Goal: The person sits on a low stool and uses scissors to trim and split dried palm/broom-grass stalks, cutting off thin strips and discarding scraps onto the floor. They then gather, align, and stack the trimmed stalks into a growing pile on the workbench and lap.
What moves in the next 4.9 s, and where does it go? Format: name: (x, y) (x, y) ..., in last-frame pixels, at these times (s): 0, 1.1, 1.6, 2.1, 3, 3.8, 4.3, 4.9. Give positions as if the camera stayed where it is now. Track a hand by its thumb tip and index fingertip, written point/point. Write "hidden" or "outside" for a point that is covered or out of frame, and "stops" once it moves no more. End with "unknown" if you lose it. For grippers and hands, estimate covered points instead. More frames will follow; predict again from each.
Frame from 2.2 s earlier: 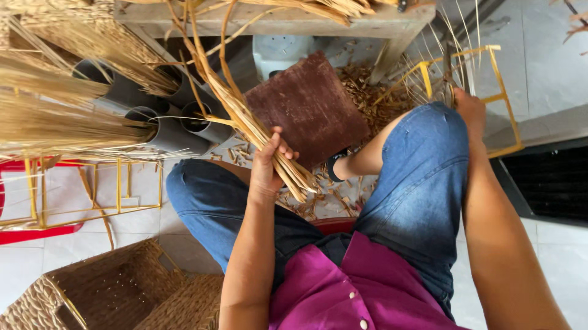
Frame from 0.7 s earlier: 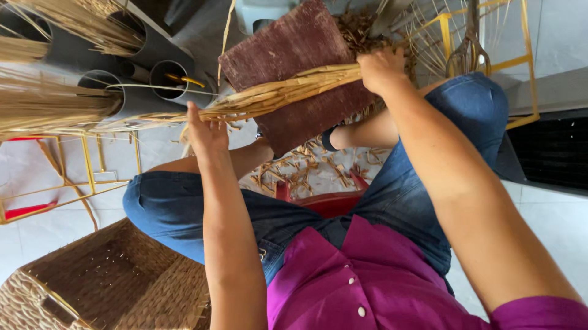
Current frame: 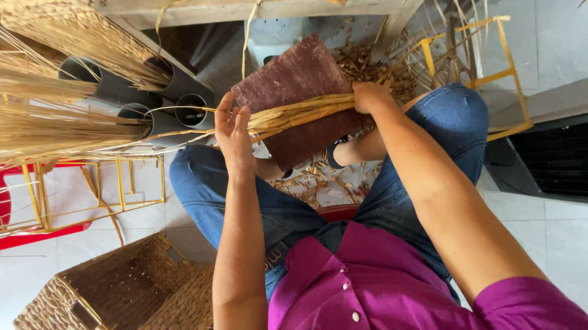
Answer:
bundle of dried stalks: (292, 114) (311, 102) stops
bundle of dried stalks: hidden hidden hidden hidden (262, 27) (255, 10) (198, 58) (234, 89)
left hand: (246, 109)/(230, 94) (303, 30)/(306, 18) (296, 23)/(298, 12) outside (298, 7)/(296, 11) outside (146, 59)/(142, 25) (287, 57)/outside

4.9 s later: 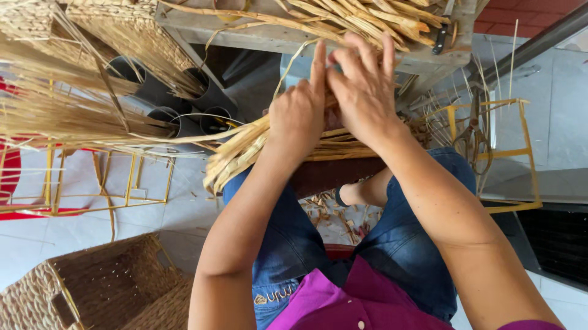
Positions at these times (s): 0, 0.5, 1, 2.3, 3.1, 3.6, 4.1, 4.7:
bundle of dried stalks: (335, 147) (335, 147) (335, 147) (335, 147) (334, 161) (336, 155) (334, 157) hidden
bundle of dried stalks: (271, 128) (322, 84) (318, 102) (311, 100) (336, 145) (335, 148) (335, 149) hidden
left hand: (324, 109)/(318, 48) (341, 109)/(344, 81) (331, 125)/(339, 107) (228, 119)/(229, 107) (320, 181)/(328, 126) (315, 147)/(320, 143) (311, 163)/(322, 135) (338, 127)/(339, 96)
right hand: (338, 89)/(328, 73) (421, 55)/(427, 5) (402, 69)/(393, 18) (387, 111)/(395, 98) (366, 165)/(372, 119) (361, 170)/(366, 136) (359, 172)/(365, 141) (358, 60)/outside

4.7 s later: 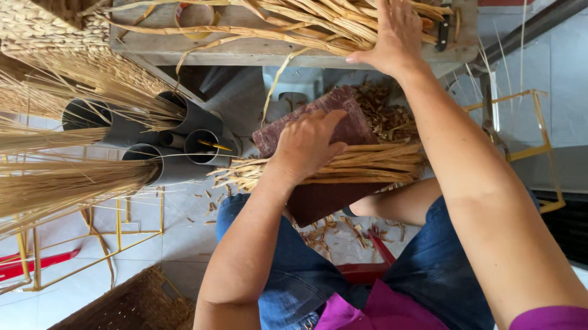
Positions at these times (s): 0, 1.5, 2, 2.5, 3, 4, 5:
bundle of dried stalks: hidden (321, 18) (314, 16) (322, 1) (274, 63) (119, 84) (334, 62)
left hand: (343, 147)/(340, 112) (322, 77)/(318, 73) (322, 74)/(311, 61) (308, 44)/(313, 45) (273, 33)/(275, 40) (27, 76)/(50, 76) (363, 87)/(351, 75)
right hand: (351, 60)/outside (345, 42)/(354, 14) (341, 50)/(353, 24) (340, 19)/outside (303, 69)/(306, 27) (332, 13)/outside (336, 108)/(334, 104)

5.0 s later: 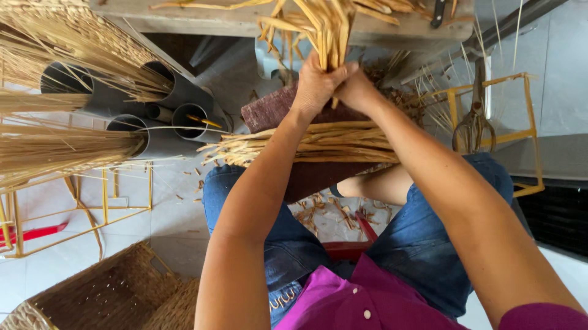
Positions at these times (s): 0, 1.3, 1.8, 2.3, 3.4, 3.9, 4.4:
bundle of dried stalks: (326, 37) (302, 40) (363, 86) (366, 88) (371, 97) (363, 99) (362, 98)
left hand: (354, 64)/(342, 51) (258, 63)/(244, 75) (373, 104)/(379, 57) (378, 120)/(385, 86) (384, 132)/(398, 68) (376, 133)/(386, 89) (373, 133)/(379, 93)
right hand: (327, 87)/(325, 83) (414, 86)/(426, 70) (410, 117)/(441, 59) (479, 119)/(524, 23) (423, 91)/(439, 84) (475, 83)/(495, 55) (522, 97)/(525, 23)

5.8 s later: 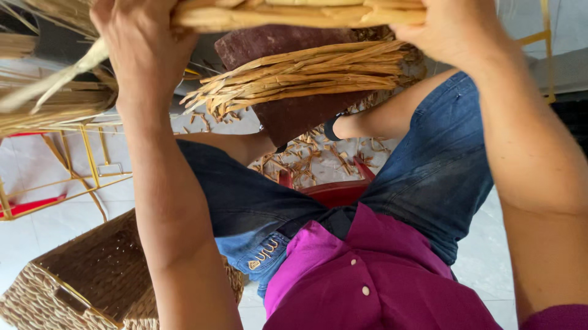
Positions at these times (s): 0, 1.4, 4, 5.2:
bundle of dried stalks: (266, 13) (315, 62) hidden hidden
left hand: (184, 34)/(179, 14) (313, 95)/(318, 31) outside outside

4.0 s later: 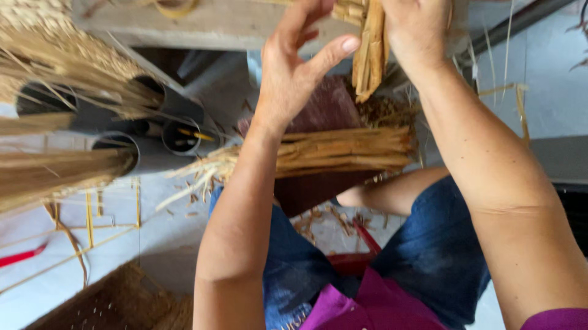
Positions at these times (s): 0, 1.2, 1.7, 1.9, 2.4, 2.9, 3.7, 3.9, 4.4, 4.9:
bundle of dried stalks: (369, 41) (283, 65) (357, 104) (355, 95) (365, 96) (373, 98) (376, 100) (367, 110) (355, 109) (364, 96)
left hand: (349, 42)/(326, 3) (320, 49)/(328, 48) (365, 112)/(368, 75) (374, 121)/(369, 92) (384, 122)/(372, 83) (368, 115)/(375, 73) (366, 125)/(377, 80) (379, 133)/(378, 94) (371, 128)/(372, 97) (307, 102)/(321, 85)
right hand: outside (357, 99)/(364, 75) (399, 134)/(416, 82) (562, 118)/outside (420, 134)/(449, 57) (419, 103)/(446, 93) (438, 92)/(454, 90) (501, 127)/(512, 62) (382, 153)/(407, 93) (450, 115)/(475, 100)

